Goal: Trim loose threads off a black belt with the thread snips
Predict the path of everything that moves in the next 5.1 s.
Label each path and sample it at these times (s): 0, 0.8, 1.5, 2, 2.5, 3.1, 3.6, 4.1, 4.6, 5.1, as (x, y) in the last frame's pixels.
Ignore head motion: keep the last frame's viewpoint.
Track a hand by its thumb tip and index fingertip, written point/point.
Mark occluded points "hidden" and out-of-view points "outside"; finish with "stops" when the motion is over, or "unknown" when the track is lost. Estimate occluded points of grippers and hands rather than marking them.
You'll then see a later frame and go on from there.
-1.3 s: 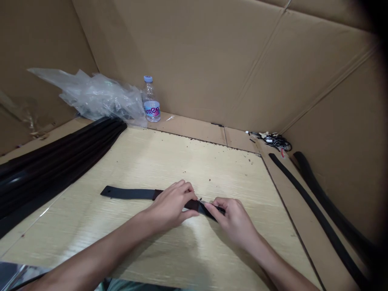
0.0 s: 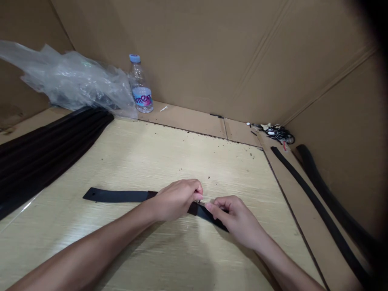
left hand: (200, 193)/(198, 200) (201, 194)/(198, 200) (201, 194)/(198, 199) (198, 185)/(202, 189) (191, 231)/(194, 222) (187, 198)/(190, 205) (193, 200)/(192, 203) (197, 221)/(197, 203) (195, 219)/(198, 207) (196, 217)/(199, 209)
right hand: (206, 203)/(216, 222) (205, 203)/(220, 219) (203, 204)/(219, 221) (204, 221)/(206, 215) (204, 217)/(200, 207) (199, 220)/(201, 206) (194, 207)/(193, 213) (199, 205)/(196, 209) stops

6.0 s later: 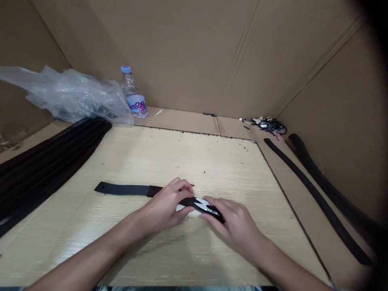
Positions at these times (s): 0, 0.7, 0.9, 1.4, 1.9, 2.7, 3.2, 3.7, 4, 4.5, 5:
black belt strap with dark brown sleeve: (171, 196) (171, 197) (171, 197) (170, 196) (169, 196) (170, 196) (170, 197) (171, 195) (171, 195) (174, 190) (181, 224)
metal thread snips with black handles: (209, 209) (209, 209) (208, 209) (206, 207) (204, 205) (201, 203) (201, 204) (224, 192) (226, 190) (232, 197) (232, 197)
left hand: (193, 207)/(199, 201) (193, 208)/(197, 201) (193, 208)/(197, 201) (192, 208)/(198, 201) (192, 208)/(198, 201) (191, 209)/(196, 195) (193, 208)/(195, 196) (194, 209)/(198, 195) (194, 207)/(198, 200) (154, 190)/(138, 166) (196, 278)/(198, 257)
right hand: (208, 214)/(203, 200) (208, 211)/(203, 204) (208, 210)/(202, 205) (204, 208)/(199, 203) (205, 209)/(198, 194) (199, 207)/(192, 192) (198, 206)/(191, 195) (221, 194)/(215, 185) (220, 194)/(216, 184) (211, 220)/(207, 208) outside/(193, 272)

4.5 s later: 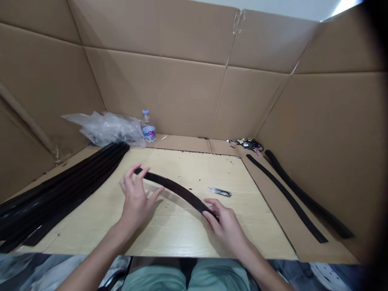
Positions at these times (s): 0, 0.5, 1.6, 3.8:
black belt strap with dark brown sleeve: (179, 189) (184, 205) (186, 245) (156, 217)
left hand: (165, 189)/(155, 171) (194, 234)/(195, 229) (189, 290)/(189, 252) (150, 245)/(153, 224)
right hand: (205, 212)/(203, 205) (194, 248)/(193, 242) outside unknown

